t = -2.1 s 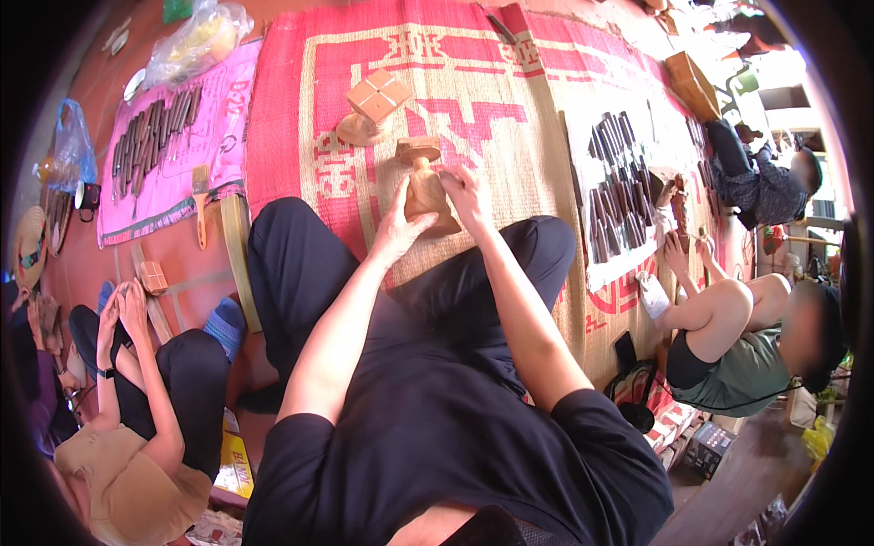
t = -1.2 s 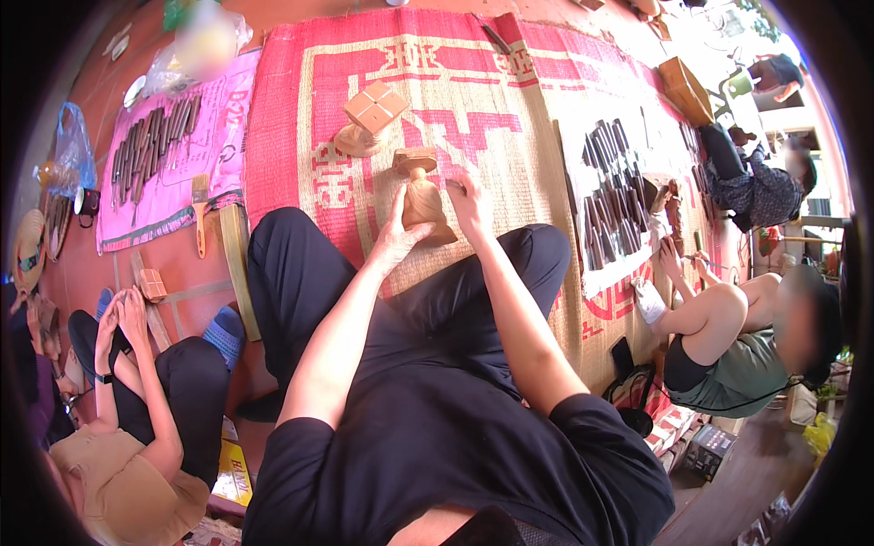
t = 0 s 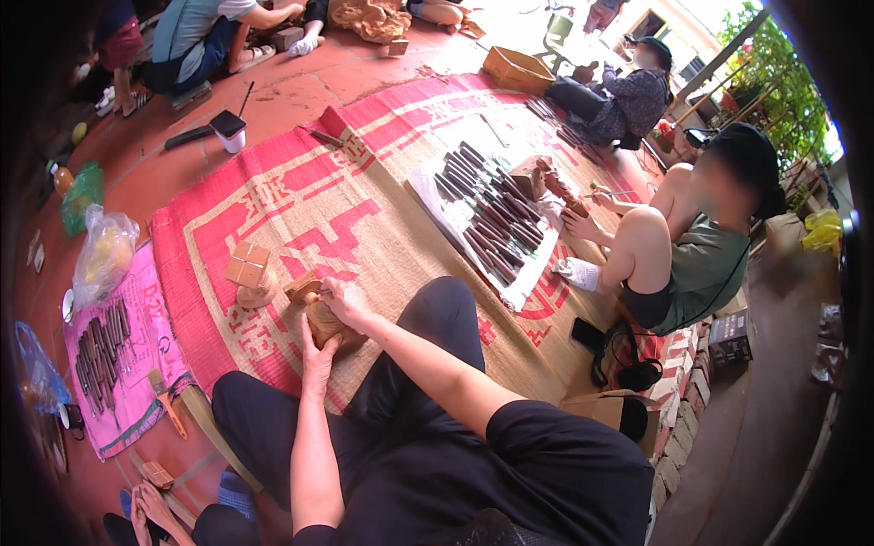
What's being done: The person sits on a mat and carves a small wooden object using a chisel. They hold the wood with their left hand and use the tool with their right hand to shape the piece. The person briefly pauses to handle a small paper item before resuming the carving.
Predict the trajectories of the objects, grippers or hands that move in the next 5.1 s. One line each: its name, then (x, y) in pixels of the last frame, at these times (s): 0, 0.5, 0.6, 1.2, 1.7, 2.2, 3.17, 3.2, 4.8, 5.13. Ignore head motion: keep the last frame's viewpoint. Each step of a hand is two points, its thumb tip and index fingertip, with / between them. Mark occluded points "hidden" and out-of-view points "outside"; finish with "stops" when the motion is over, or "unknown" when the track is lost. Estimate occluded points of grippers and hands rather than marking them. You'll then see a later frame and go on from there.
small piece of sandpaper: (320, 292) (319, 294) (330, 306) hidden hidden hidden hidden hidden hidden hidden

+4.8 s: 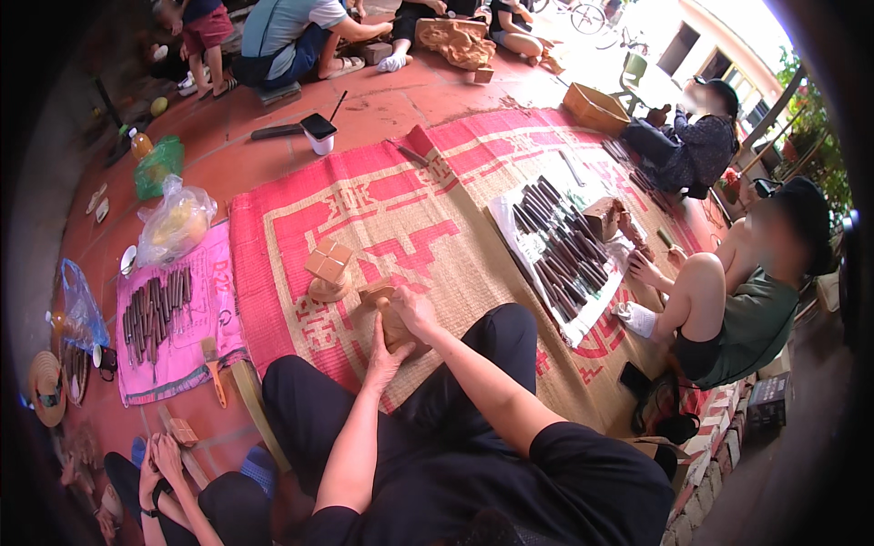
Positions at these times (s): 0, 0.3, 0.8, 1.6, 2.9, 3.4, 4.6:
right hand: (393, 304)/(396, 297) (397, 316)/(400, 309) (393, 312)/(395, 304) (395, 319)/(396, 313) (390, 320)/(390, 315) (387, 321)/(386, 315) (382, 310)/(385, 307)

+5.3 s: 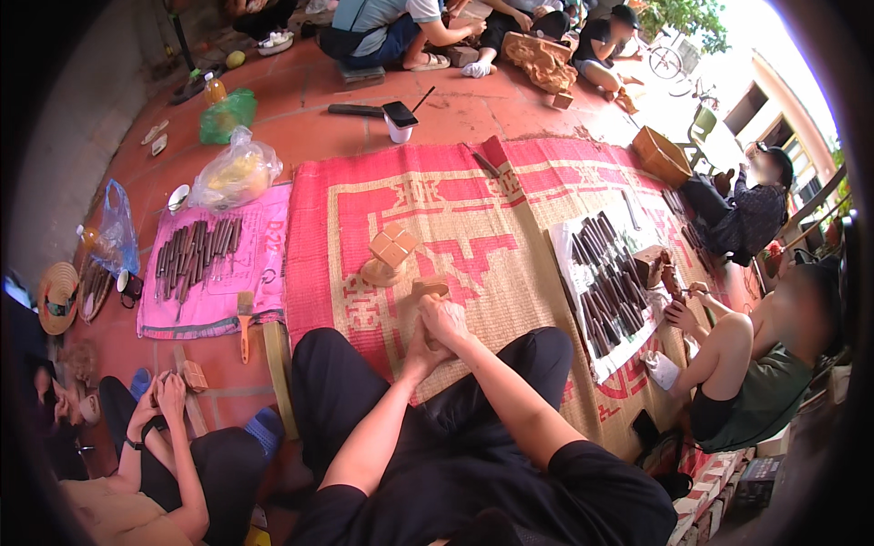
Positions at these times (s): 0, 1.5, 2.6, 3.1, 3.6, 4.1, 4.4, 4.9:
left hand: (459, 348)/(428, 310) (457, 347)/(440, 325) stops

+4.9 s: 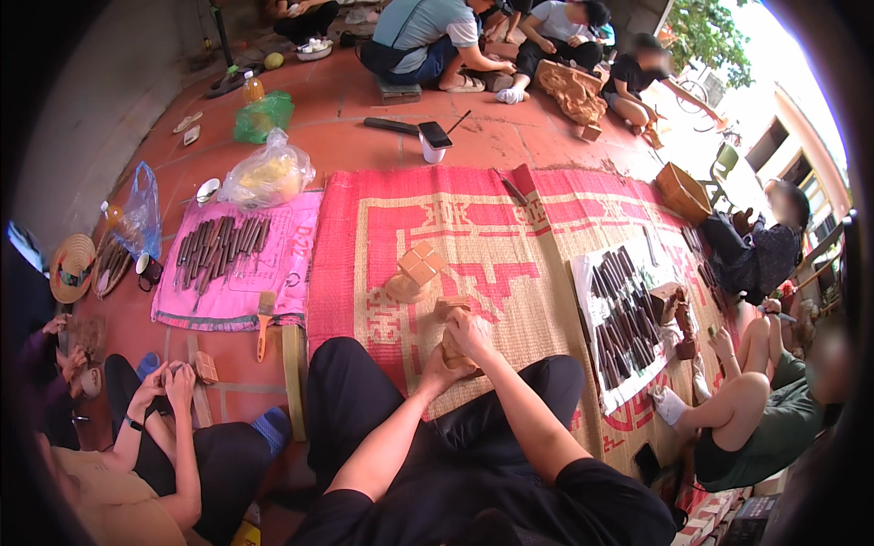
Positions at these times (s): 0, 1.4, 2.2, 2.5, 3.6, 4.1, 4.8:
small piece of sandpaper: hidden (456, 318) (472, 318) (458, 338) (473, 318) (471, 319) (473, 334)
right hand: (450, 324)/(454, 321) (461, 323)/(465, 320) (476, 316)/(479, 312) (464, 336)/(468, 332) (472, 317)/(476, 314) (476, 318)/(480, 315) (475, 335)/(477, 333)

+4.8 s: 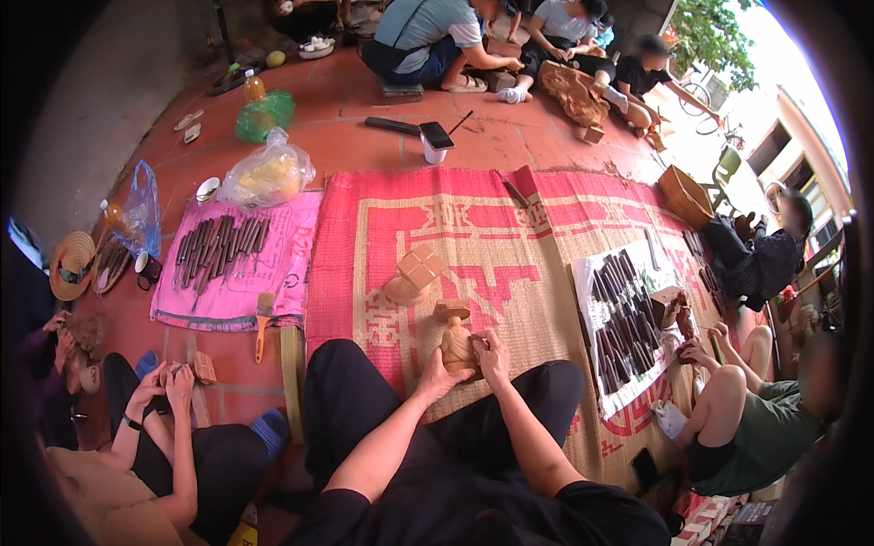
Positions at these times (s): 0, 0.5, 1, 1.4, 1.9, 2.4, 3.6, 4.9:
small piece of sandpaper: (472, 337) (473, 335) (469, 338) (465, 322) (464, 320) (464, 324) (464, 320) hidden
right hand: (475, 339)/(477, 337) (473, 337)/(475, 332) (470, 337)/(475, 333) (470, 326)/(472, 326) (469, 325)/(471, 321) (467, 328)/(470, 323) (466, 322)/(468, 318) (449, 332)/(451, 329)

